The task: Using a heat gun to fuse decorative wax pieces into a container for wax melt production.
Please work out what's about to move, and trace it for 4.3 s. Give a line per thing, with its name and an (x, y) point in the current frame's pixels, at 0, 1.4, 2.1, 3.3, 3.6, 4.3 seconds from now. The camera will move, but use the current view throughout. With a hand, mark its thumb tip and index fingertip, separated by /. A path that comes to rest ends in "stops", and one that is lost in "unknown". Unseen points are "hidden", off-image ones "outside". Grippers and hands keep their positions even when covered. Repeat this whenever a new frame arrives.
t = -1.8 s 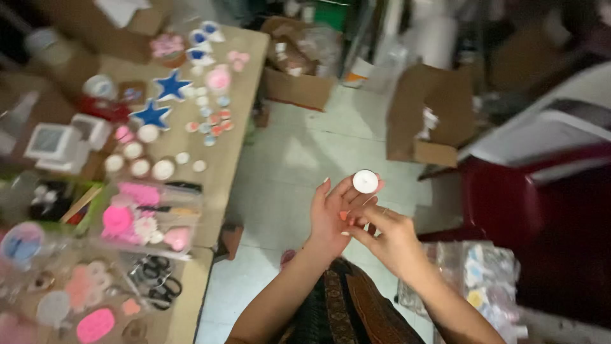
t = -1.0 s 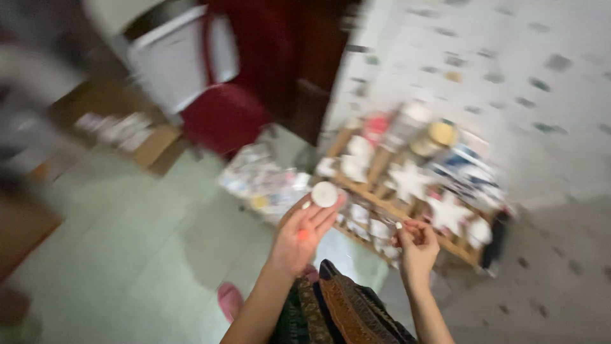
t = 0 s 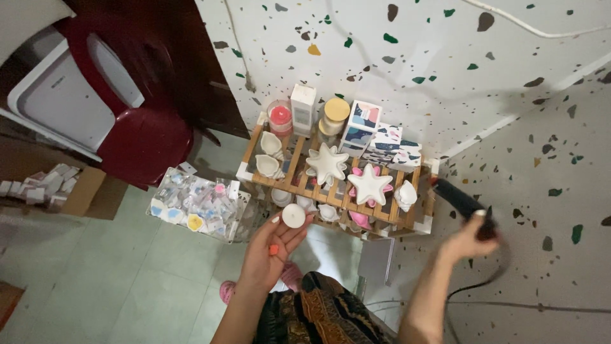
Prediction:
white tealight candle: (293, 216) (326, 219) (327, 222) (318, 217) stops
black heat gun with red nozzle: (463, 204) (407, 249) (372, 216) (382, 271) (385, 267) (369, 271)
orange wax heart: (274, 248) (300, 253) (299, 257) stops
orange wax heart: (272, 251) (297, 256) (297, 260) stops
left hand: (274, 217)/(293, 209) (293, 219)/(323, 212) (291, 220)/(324, 216) (273, 223)/(312, 213) stops
right hand: (479, 217)/(491, 225) (520, 227)/(501, 198) (443, 179)/(434, 164) (518, 269)/(515, 249) (519, 285)/(511, 254) (472, 276)/(513, 248)

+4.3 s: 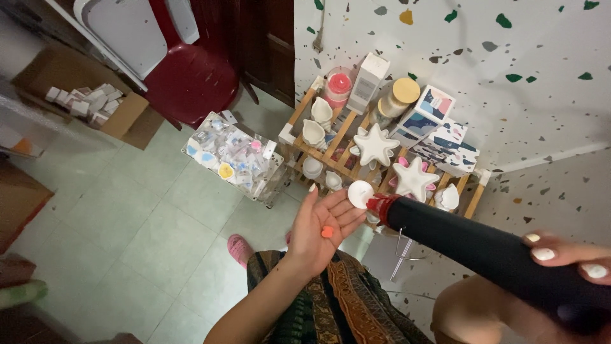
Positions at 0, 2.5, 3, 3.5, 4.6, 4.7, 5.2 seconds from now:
white tealight candle: (361, 194) (367, 202) (367, 202) (369, 204) (371, 186) (373, 188) (368, 192)
black heat gun with red nozzle: (487, 254) (505, 207) (561, 184) (588, 172) (467, 211) stops
orange wax heart: (328, 230) (333, 234) (332, 234) (333, 236) (340, 228) (342, 229) (365, 213)
orange wax heart: (326, 233) (330, 238) (329, 238) (331, 238) (338, 231) stops
left hand: (313, 189)/(353, 190) (320, 192)/(364, 198) (320, 191)/(364, 196) (323, 192)/(362, 196) (317, 183)/(366, 182) stops
right hand: (528, 290)/(587, 272) outside/(534, 189) unknown

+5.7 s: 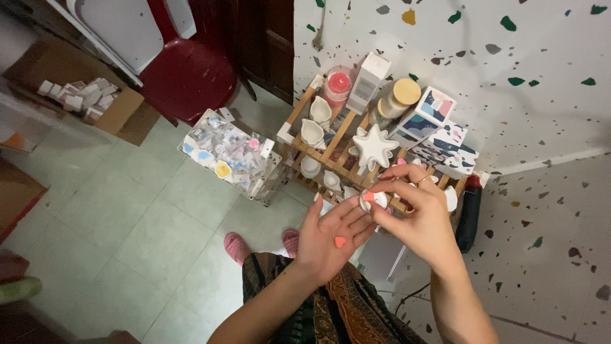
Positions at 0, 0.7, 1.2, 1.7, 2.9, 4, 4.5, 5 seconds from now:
white tealight candle: (373, 201) (373, 201) (373, 200) (370, 196) (368, 190) (364, 192) (368, 193) (367, 199)
orange wax heart: (368, 197) (369, 195) (367, 196) (366, 192) (362, 186) (358, 189) (363, 189) (361, 196)
orange wax heart: (340, 242) (341, 241) (340, 240) (339, 235) (338, 242) (337, 248) (340, 248) (378, 207)
left hand: (317, 194)/(369, 194) (319, 192)/(372, 194) (320, 191)/(372, 192) (316, 189)/(366, 190) (307, 187)/(361, 185) (305, 192)/(356, 189) (308, 191)/(363, 188) (310, 194)/(364, 194)
right hand: (375, 208)/(374, 189) (381, 198)/(374, 185) (375, 200)/(373, 187) (374, 203)/(374, 184) (345, 253)/(339, 239) (343, 259)/(338, 241) (340, 257)/(343, 243) (379, 214)/(383, 199)

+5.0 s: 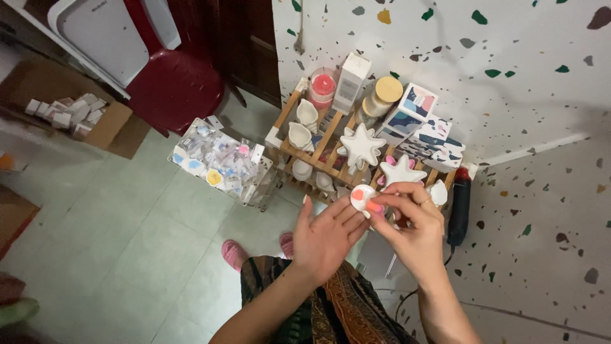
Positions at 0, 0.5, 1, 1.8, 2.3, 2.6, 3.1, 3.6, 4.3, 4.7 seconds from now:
white tealight candle: (363, 198) (366, 201) (366, 201) (339, 200) (216, 245) (117, 312) outside outside outside outside
orange wax heart: (357, 195) (360, 197) (360, 198) (333, 197) (206, 247) (105, 320) outside hidden hidden hidden
orange wax heart: (373, 205) (372, 203) (370, 205) (344, 203) (218, 248) (117, 316) outside hidden hidden hidden
left hand: (306, 196)/(360, 193) (308, 196)/(362, 195) (307, 197)/(361, 196) (288, 203)/(334, 198) (190, 264)/(215, 238) (114, 326)/(134, 293) outside outside outside outside
right hand: (375, 213)/(378, 198) (373, 215)/(378, 197) (376, 206)/(376, 192) (364, 191)/(354, 183) (225, 269)/(204, 231) (126, 325)/(89, 299) outside outside outside outside

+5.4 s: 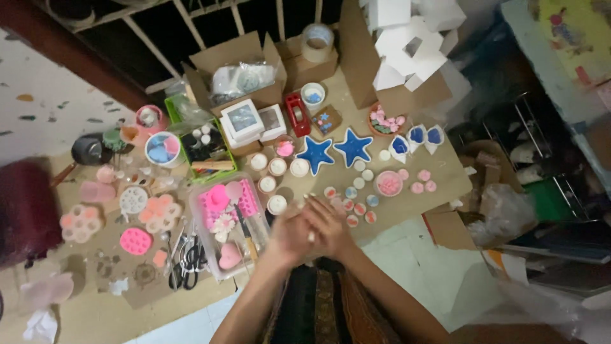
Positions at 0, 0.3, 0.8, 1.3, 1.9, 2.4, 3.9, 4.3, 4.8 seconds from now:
white ribbed bowl of pink wax pieces: (389, 183) (389, 183) (389, 183) (389, 183) (389, 183) (389, 183) (389, 183) (383, 172) (404, 184)
left hand: (289, 206)/(315, 206) (188, 208)/(191, 205) (226, 244)/(233, 243) (251, 263)/(258, 263) (256, 265)/(261, 264) (255, 271)/(261, 270) (354, 208)/(362, 204) (343, 208)/(351, 205) (376, 196)/(376, 176)
right hand: (306, 230)/(301, 214) (396, 217)/(395, 210) (392, 201)/(387, 189) (392, 192)/(383, 178) (389, 193)/(379, 179) (387, 189)/(374, 174) (378, 177)/(376, 170) (377, 191)/(385, 165) (421, 215)/(427, 163)

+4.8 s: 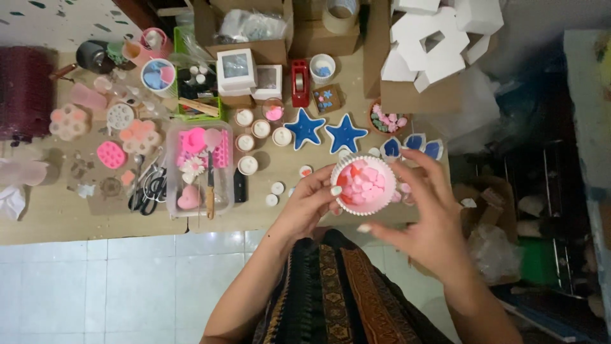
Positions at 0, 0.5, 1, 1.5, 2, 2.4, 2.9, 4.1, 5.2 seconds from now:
white ribbed bowl of pink wax pieces: (363, 184) (305, 206) (312, 195) (302, 199) (299, 195) (302, 193) (294, 189) (309, 175) (280, 167)
small pink wax piece: hidden hidden (360, 173) (414, 162) hidden hidden hidden hidden hidden
small pink wax piece: hidden hidden hidden hidden hidden hidden (399, 161) (395, 177) hidden
left hand: (337, 189)/(349, 170) (323, 194)/(336, 179) (314, 183)/(328, 177) (309, 189)/(328, 174) (311, 190)/(328, 175) (315, 189)/(331, 177) (302, 184)/(320, 175) (300, 181)/(309, 173) (253, 191)/(266, 185)
right hand: (369, 224)/(397, 169) (350, 190)/(353, 179) (364, 186)/(365, 177) (424, 151)/(408, 147) (333, 199)/(329, 185) (330, 200)/(336, 195) (407, 155)/(395, 169) (393, 180)/(388, 180) (349, 168)/(355, 158)

